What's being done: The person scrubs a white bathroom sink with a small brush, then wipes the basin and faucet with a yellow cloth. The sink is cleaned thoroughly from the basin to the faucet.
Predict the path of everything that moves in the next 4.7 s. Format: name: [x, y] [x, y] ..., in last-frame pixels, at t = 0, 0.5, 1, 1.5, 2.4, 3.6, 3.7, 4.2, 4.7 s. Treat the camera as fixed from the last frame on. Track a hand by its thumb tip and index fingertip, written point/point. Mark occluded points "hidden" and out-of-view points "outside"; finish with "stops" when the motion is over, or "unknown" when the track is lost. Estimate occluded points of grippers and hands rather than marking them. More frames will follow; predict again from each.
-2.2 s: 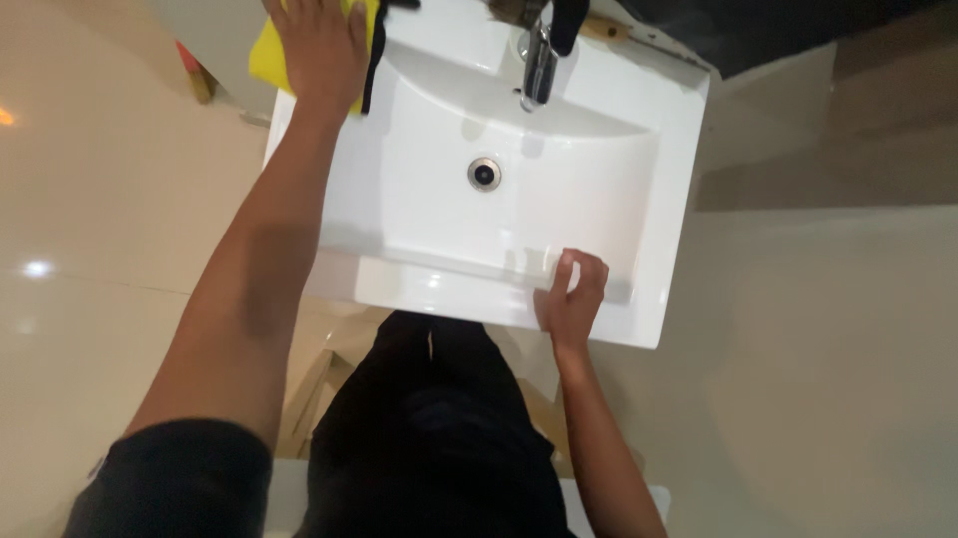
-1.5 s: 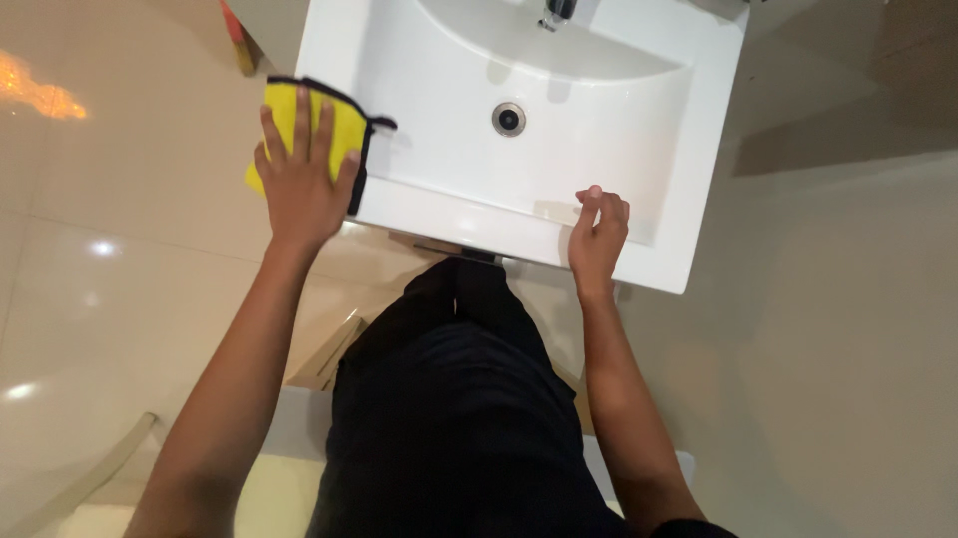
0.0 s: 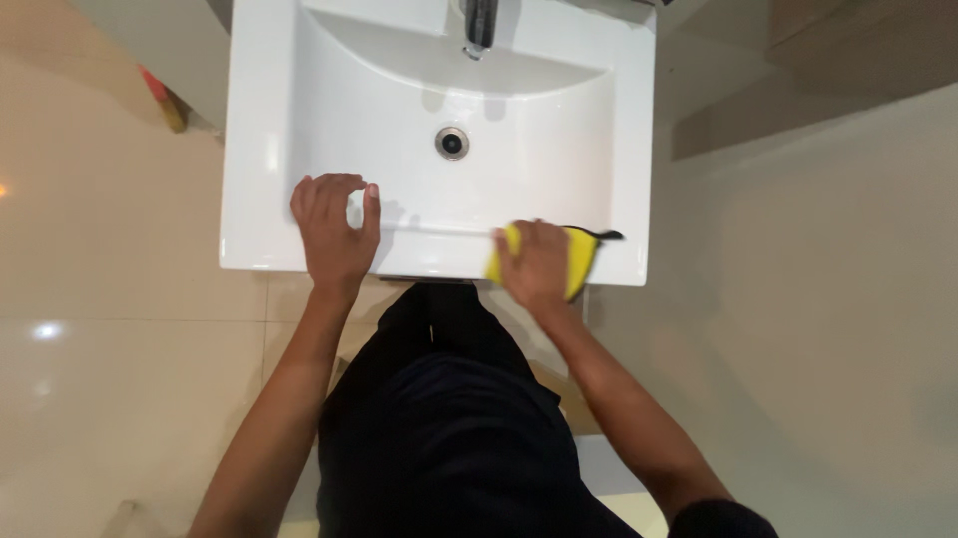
yellow cloth with black trim: [545, 260] [485, 254] [623, 230] [631, 138] [628, 234] [440, 259] [419, 255] [294, 241] [275, 178]
left hand: [374, 187]/[363, 185] [375, 188]/[368, 195] [436, 192]/[430, 190] [452, 196]/[440, 185] [449, 191]/[439, 187] [489, 257]/[482, 229] [467, 258]/[457, 228] [355, 238]/[333, 218] [336, 190]/[319, 164]
right hand: [497, 234]/[513, 229] [439, 267]/[451, 223] [589, 209]/[646, 174] [602, 118]/[658, 80] [609, 215]/[639, 183] [563, 221]/[569, 203] [561, 221]/[568, 205] [560, 215]/[567, 209] [561, 212]/[566, 209]

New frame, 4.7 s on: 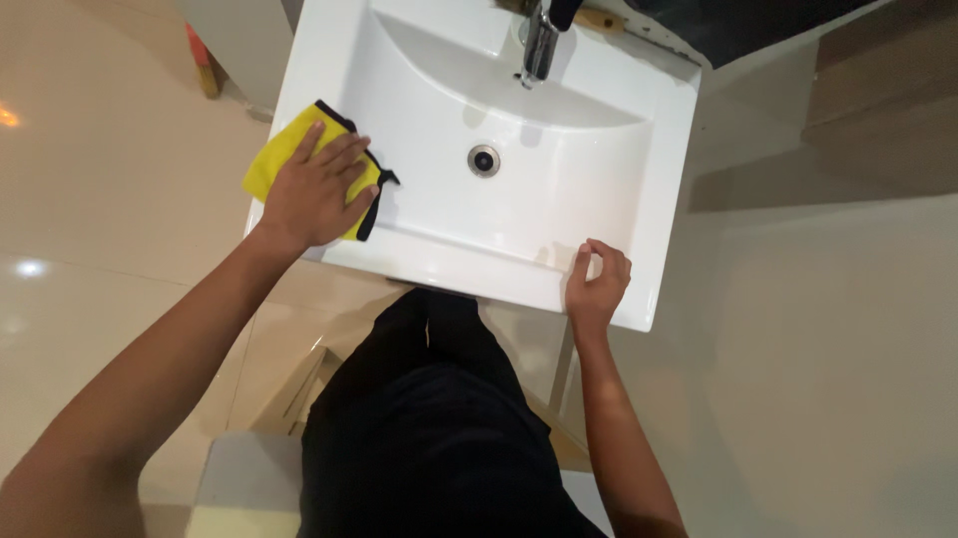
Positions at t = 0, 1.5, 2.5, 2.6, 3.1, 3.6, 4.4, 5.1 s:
yellow cloth with black trim: [316, 170] [366, 248] [608, 275] [615, 266] [634, 180] [570, 204] [533, 274] [550, 284]
left hand: [372, 192]/[359, 164] [378, 259]/[372, 218] [395, 203]/[389, 194] [398, 196]/[392, 186] [357, 148]/[353, 145] [347, 154]/[347, 153] [347, 139]/[342, 143] [331, 140]/[337, 149]
right hand: [583, 247]/[588, 245] [585, 250]/[583, 253] [580, 298]/[601, 267] [586, 286]/[607, 256] [602, 205]/[625, 167] [553, 221]/[555, 204] [525, 280]/[520, 260] [531, 314]/[530, 285]

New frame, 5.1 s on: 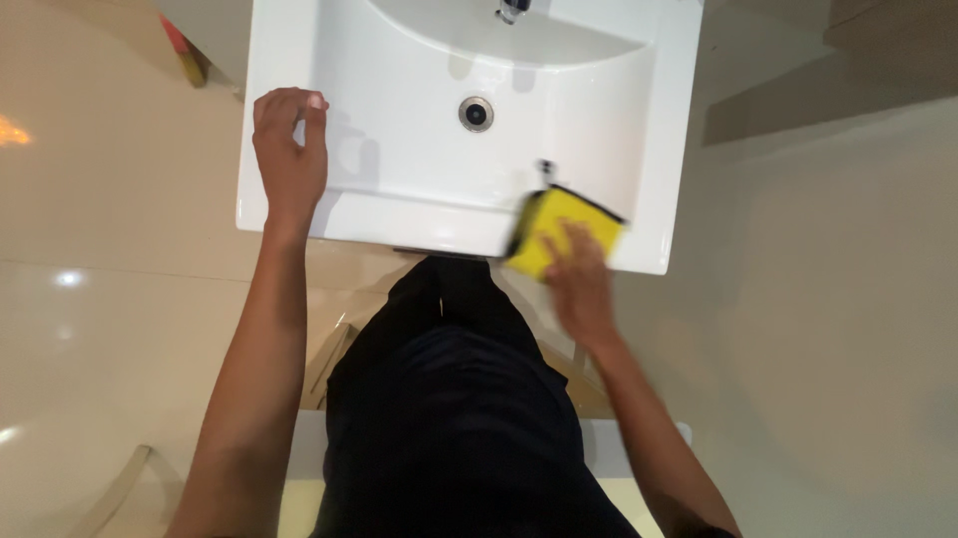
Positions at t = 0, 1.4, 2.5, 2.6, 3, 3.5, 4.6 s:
yellow cloth with black trim: [563, 232] [622, 234] [649, 237] [646, 240] [397, 218] [393, 212] [279, 106]
left hand: [317, 100]/[324, 110] [334, 105]/[336, 112] [385, 148]/[374, 138] [386, 148]/[375, 137] [381, 150]/[378, 140] [448, 239]/[443, 195] [343, 118]/[311, 56]
right hand: [546, 265]/[542, 235] [606, 229]/[622, 207] [640, 246]/[662, 216] [618, 242]/[640, 211] [418, 226]/[412, 182] [602, 195]/[603, 185] [607, 195]/[608, 198]

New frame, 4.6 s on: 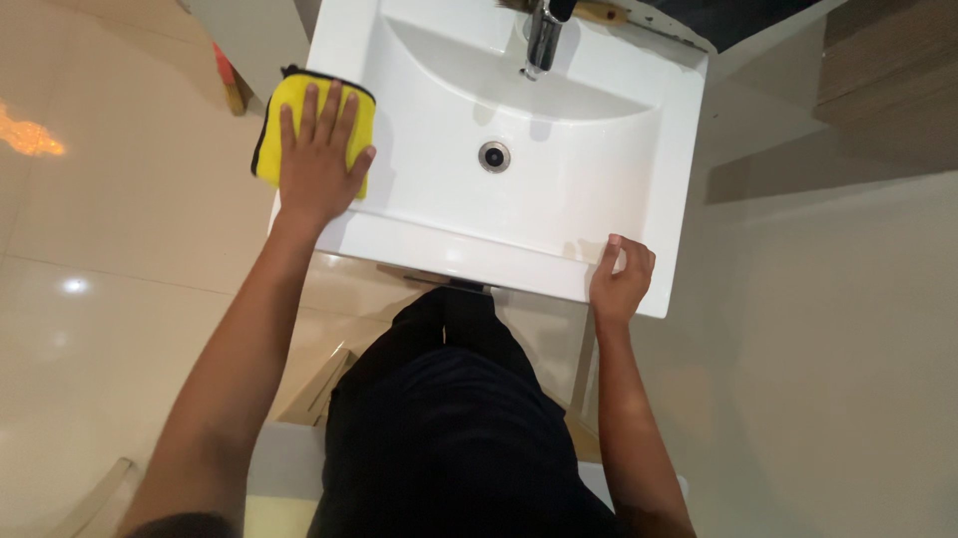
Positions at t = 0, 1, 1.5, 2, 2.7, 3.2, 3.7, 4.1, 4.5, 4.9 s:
yellow cloth with black trim: [314, 134] [493, 266] [497, 267] [643, 280] [668, 176] [700, 83] [663, 220] [621, 264] [487, 256] [440, 242]
left hand: [371, 149]/[349, 93] [466, 240]/[487, 217] [434, 212]/[435, 201] [474, 203]/[473, 194] [553, 188]/[552, 183] [527, 179]/[528, 172] [513, 196]/[511, 193] [493, 209]/[494, 205] [492, 248]/[491, 238] [480, 262]/[480, 225]
right hand: [612, 240]/[612, 243] [553, 248]/[559, 231] [464, 272]/[478, 234] [622, 273]/[649, 248] [652, 162]/[694, 131] [696, 59]/[732, 55] [637, 219]/[701, 196] [584, 263]/[631, 239] [574, 254]/[552, 215] [601, 229]/[603, 220]

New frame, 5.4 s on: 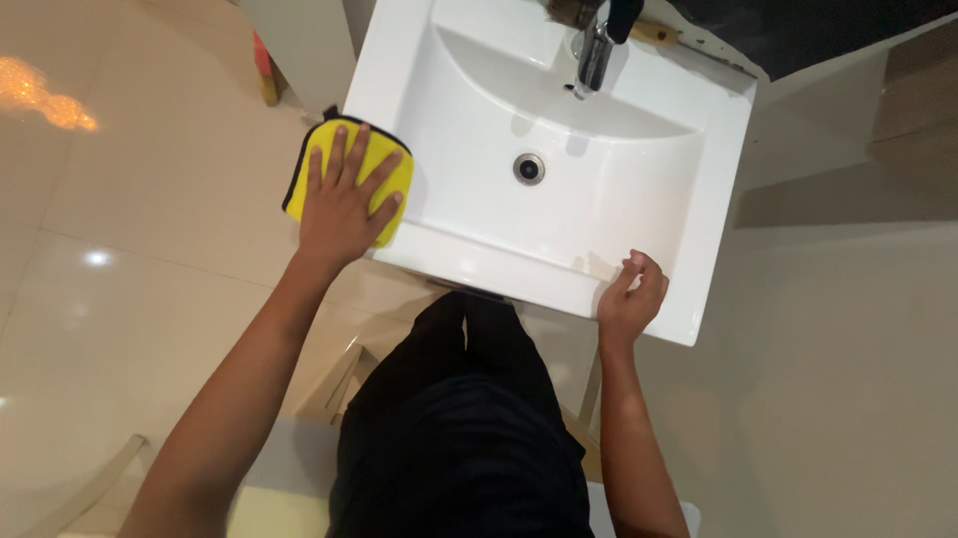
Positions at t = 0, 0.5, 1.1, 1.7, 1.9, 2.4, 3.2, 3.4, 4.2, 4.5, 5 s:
yellow cloth with black trim: [349, 178] [370, 46] [386, 50] [485, 269] [530, 283] [649, 315] [499, 267] [628, 292] [507, 264] [635, 296] [454, 239]
left hand: [398, 197]/[396, 153] [421, 65]/[415, 11] [430, 57]/[414, 8] [462, 268]/[465, 218] [437, 246]/[440, 202] [416, 185]/[420, 176] [382, 175]/[393, 186] [384, 175]/[391, 186] [392, 174]/[392, 180] [403, 177]/[401, 182] [407, 179]/[410, 185]
right hand: [635, 259]/[631, 254] [623, 247]/[618, 261] [622, 252]/[617, 270] [540, 255]/[545, 243] [462, 274]/[474, 239] [632, 293]/[633, 279] [469, 227]/[475, 251] [597, 254]/[604, 281] [475, 255]/[484, 232] [606, 271]/[610, 265] [411, 205]/[427, 225]

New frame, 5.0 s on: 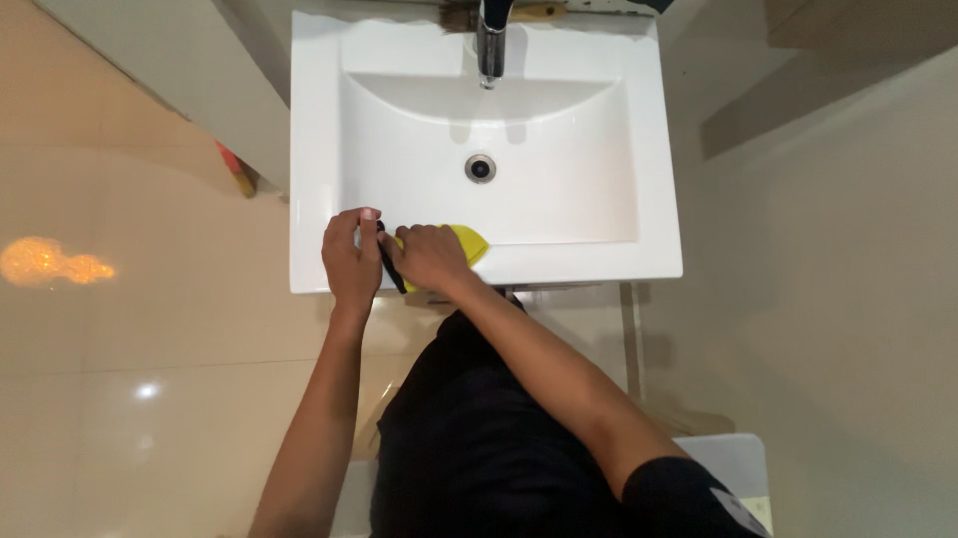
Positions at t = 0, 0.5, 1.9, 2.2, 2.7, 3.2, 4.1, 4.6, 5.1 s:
yellow cloth with black trim: [433, 256] [562, 257] [612, 260] [571, 265] [461, 265] [653, 265] [611, 246] [613, 239] [609, 229]
left hand: [369, 213]/[375, 219] [378, 211]/[378, 221] [378, 213]/[378, 225] [377, 215]/[376, 228] [373, 213]/[374, 224] [369, 229]/[370, 249] [372, 209]/[373, 230] [379, 201]/[379, 221] [392, 212]/[389, 230]
right hand: [383, 237]/[405, 251] [529, 254]/[539, 233] [587, 248]/[593, 238] [543, 250]/[555, 239] [435, 278]/[440, 242] [626, 273]/[634, 244] [590, 234]/[595, 223] [598, 218]/[604, 222] [596, 217]/[599, 218]

